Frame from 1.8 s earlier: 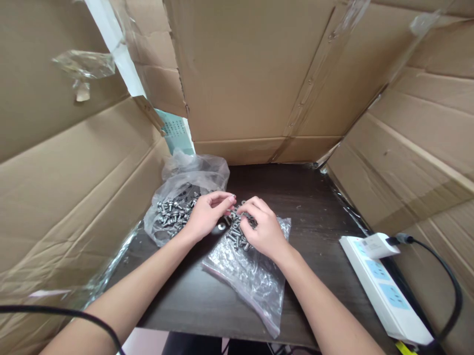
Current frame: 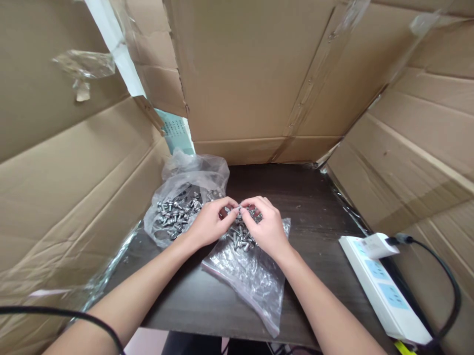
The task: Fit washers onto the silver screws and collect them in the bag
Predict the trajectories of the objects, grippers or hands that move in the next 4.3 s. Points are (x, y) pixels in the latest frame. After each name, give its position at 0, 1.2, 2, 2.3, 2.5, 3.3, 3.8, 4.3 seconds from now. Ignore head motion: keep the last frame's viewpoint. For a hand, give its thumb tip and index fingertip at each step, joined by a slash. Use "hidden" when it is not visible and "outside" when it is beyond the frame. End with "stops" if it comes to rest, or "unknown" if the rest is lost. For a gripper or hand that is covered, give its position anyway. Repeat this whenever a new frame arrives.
silver screw: (238, 207) (235, 209) (235, 204) (232, 204) (230, 201) (239, 208) stops
small metal washer: (241, 208) (236, 210) (238, 204) (235, 203) (232, 201) (241, 209) stops
left hand: (239, 210)/(240, 211) (234, 208)/(233, 218) (233, 205)/(234, 209) (231, 203)/(231, 207) (230, 202)/(230, 206) (236, 210)/(237, 203) (237, 210)/(240, 204) (236, 214)/(241, 208)
right hand: (244, 208)/(240, 209) (240, 212)/(231, 209) (240, 215)/(237, 209) (236, 216)/(239, 200) (236, 215)/(241, 216) (244, 210)/(242, 199) (243, 207)/(243, 219) (244, 208)/(244, 207)

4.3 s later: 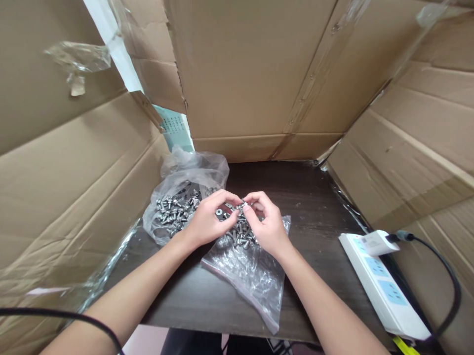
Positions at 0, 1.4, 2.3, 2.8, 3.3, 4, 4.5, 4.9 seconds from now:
right hand: (244, 206)/(244, 204) (245, 207)/(243, 194) (245, 208)/(242, 194) (245, 207)/(239, 197) (243, 211)/(238, 198) (245, 208)/(240, 194) (244, 213)/(244, 189) (244, 208)/(240, 193)

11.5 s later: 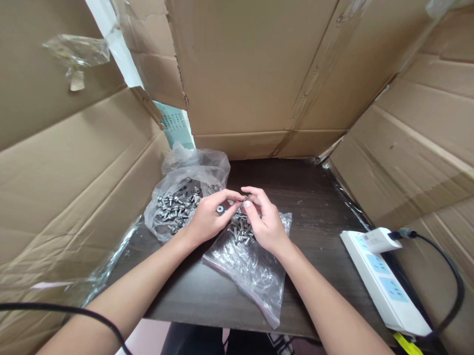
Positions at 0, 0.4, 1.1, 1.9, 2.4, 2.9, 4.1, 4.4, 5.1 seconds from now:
right hand: (246, 203)/(241, 191) (245, 204)/(240, 192) (247, 204)/(243, 190) (244, 207)/(237, 195) (244, 207)/(239, 193) (246, 205)/(239, 193) (246, 207)/(240, 191) (244, 205)/(241, 191) (244, 208)/(248, 182)

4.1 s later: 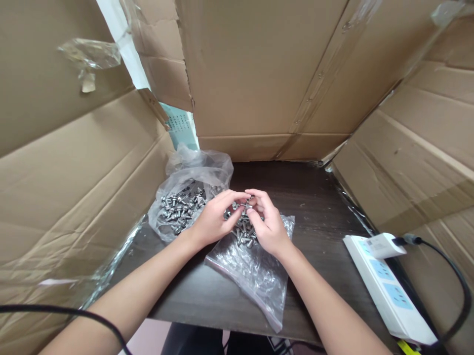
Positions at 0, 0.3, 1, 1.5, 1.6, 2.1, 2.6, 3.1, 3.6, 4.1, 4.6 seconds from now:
right hand: (249, 209)/(244, 193) (248, 207)/(244, 193) (247, 210)/(252, 184) (247, 210)/(248, 189) (249, 206)/(246, 191) (249, 205)/(244, 194) stops

